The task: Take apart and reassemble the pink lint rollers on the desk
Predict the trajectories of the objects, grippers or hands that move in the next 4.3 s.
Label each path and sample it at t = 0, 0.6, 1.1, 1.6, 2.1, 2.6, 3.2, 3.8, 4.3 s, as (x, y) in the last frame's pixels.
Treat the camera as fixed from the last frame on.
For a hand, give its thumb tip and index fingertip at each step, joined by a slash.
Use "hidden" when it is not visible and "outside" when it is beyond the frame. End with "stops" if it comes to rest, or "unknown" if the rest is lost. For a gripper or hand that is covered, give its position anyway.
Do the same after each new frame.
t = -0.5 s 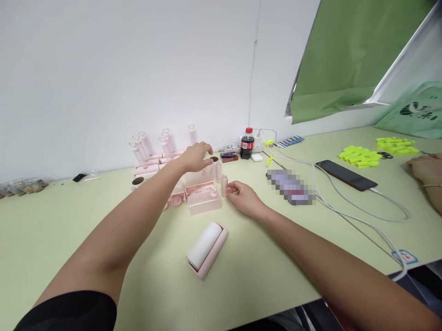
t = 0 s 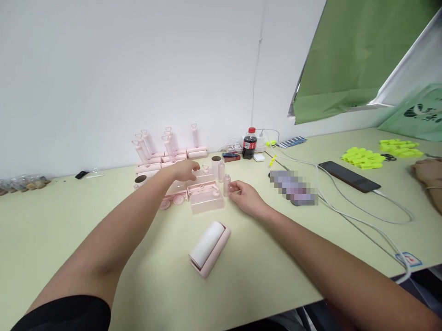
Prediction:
left hand: (196, 179)/(199, 170) (201, 189)/(201, 165) (202, 186)/(205, 165) (198, 189)/(195, 189) (196, 192)/(194, 194) (190, 193)/(188, 197) (198, 190)/(198, 191) (202, 194)/(204, 196) (196, 187)/(190, 184)
right hand: (230, 196)/(227, 188) (227, 167)/(224, 168) (224, 170)/(224, 171) (224, 173)/(224, 171) stops

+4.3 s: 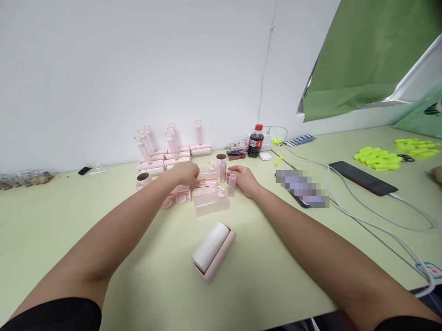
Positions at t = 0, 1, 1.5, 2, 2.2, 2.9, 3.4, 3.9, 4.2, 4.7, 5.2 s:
left hand: (199, 186)/(192, 182) (191, 183)/(190, 181) (197, 183)/(192, 182) (194, 183)/(192, 183) (197, 185)/(194, 183) (196, 184)/(192, 183) (196, 185)/(192, 183) (189, 187)/(191, 185) (190, 186)/(191, 184) stops
right hand: (228, 174)/(228, 170) (235, 169)/(235, 166) (211, 174)/(208, 178) unknown

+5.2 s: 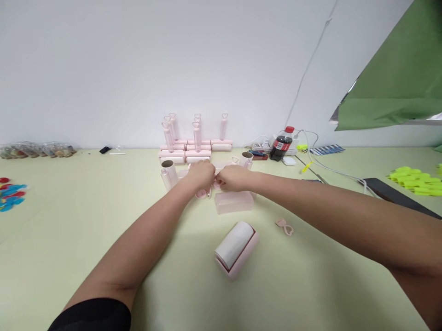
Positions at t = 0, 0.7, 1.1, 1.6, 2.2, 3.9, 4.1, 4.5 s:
left hand: (213, 179)/(211, 178) (210, 182)/(211, 179) (212, 165)/(211, 163) (215, 194)/(209, 172) (213, 184)/(208, 169) (186, 166)/(176, 169) (185, 167)/(176, 170) (180, 169)/(176, 169)
right hand: (223, 185)/(224, 186) (218, 184)/(222, 187) (220, 179)/(223, 183) (246, 187)/(244, 192) (262, 199)/(257, 204) (275, 203)/(271, 206) (278, 205)/(275, 209) (281, 225)/(285, 223)

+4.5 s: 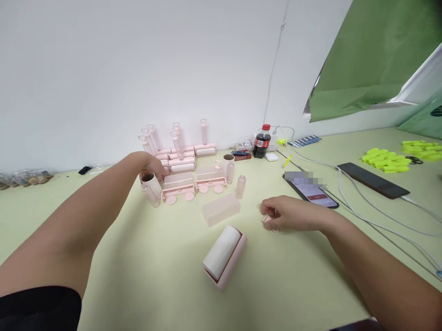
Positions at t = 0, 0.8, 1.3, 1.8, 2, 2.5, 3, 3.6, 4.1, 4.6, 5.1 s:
translucent pink roller cover: (221, 210) (221, 210) (221, 210) (221, 210) (221, 210) (221, 210) (221, 210) (221, 209) (219, 202) (219, 199) (219, 198)
small pink loop cap: (269, 222) (233, 195) (226, 198) stops
small pink loop cap: hidden (163, 163) (175, 169) (172, 174) stops
left hand: (166, 180)/(162, 180) (158, 172)/(161, 171) (173, 176)/(174, 174) (184, 206)/(184, 208) (187, 198)/(186, 205) (182, 199)/(183, 202) (168, 206)/(169, 212) (211, 215)/(202, 213) (211, 207)/(196, 184) (215, 198)/(196, 176) (214, 206)/(208, 186)
right hand: (269, 223)/(272, 221) (238, 198)/(235, 199) (226, 201)/(226, 198) (242, 214)/(233, 206) (246, 217)/(239, 213) (243, 226)/(236, 222) (241, 228)/(234, 223) (243, 210)/(239, 207) (239, 214)/(234, 207) (239, 217)/(233, 207) (237, 215)/(232, 204)

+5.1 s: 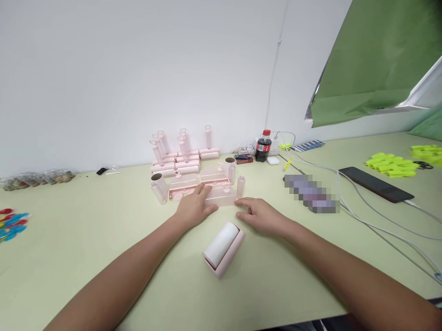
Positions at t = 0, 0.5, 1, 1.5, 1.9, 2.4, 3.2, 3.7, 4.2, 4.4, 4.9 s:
white lint roll: (221, 244) (221, 244) (224, 233) (218, 213) (217, 219) (220, 215) (216, 221) (217, 221) stops
pink lint roller holder: (230, 254) (230, 254) (229, 249) (220, 224) (220, 230) (220, 227) (217, 232) (218, 234) stops
left hand: (216, 205)/(211, 187) (215, 201)/(211, 185) (230, 241)/(225, 231) (222, 222)/(226, 204) (232, 231)/(223, 211) (183, 191)/(176, 182) (170, 202)/(156, 191) (165, 203)/(160, 205) (167, 200)/(158, 202) (167, 195)/(160, 198) (176, 191)/(168, 193)
right hand: (238, 214)/(234, 204) (244, 200)/(241, 199) (235, 214)/(233, 215) (236, 219)/(235, 211) (236, 227)/(238, 219) (238, 225)/(241, 215) (235, 228)/(237, 219) (235, 228)/(236, 219) (235, 228)/(235, 220) (235, 228)/(235, 220) (242, 205)/(247, 205)

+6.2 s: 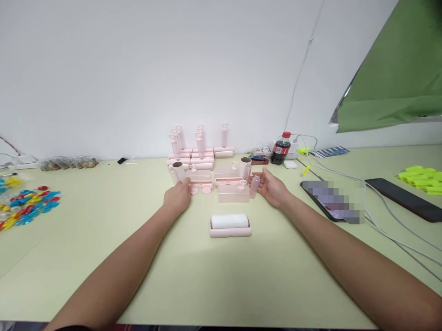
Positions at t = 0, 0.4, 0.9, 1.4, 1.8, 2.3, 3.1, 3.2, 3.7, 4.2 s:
white lint roll: (230, 222) (230, 222) (230, 222) (230, 222) (227, 216) (228, 216) (229, 218) (230, 218) (228, 208) (230, 207)
pink lint roller holder: (231, 233) (231, 233) (231, 233) (231, 233) (229, 227) (234, 227) (240, 230) (241, 230) (235, 226) (243, 242)
left hand: (189, 187)/(189, 184) (203, 195)/(205, 196) (192, 192)/(191, 199) (215, 201)/(211, 201) (234, 235)/(230, 212) (241, 231)/(232, 210) (240, 230)/(233, 215) (241, 229)/(234, 217) (235, 216)/(231, 207) (228, 216)/(219, 202)
right hand: (263, 168)/(254, 174) (267, 167)/(263, 172) (283, 169)/(283, 170) (252, 218)/(248, 216) (243, 223)/(245, 219) (243, 228)/(247, 215) (246, 231)/(251, 215) (246, 230)/(251, 214) (245, 222)/(248, 213) (250, 218)/(247, 214)

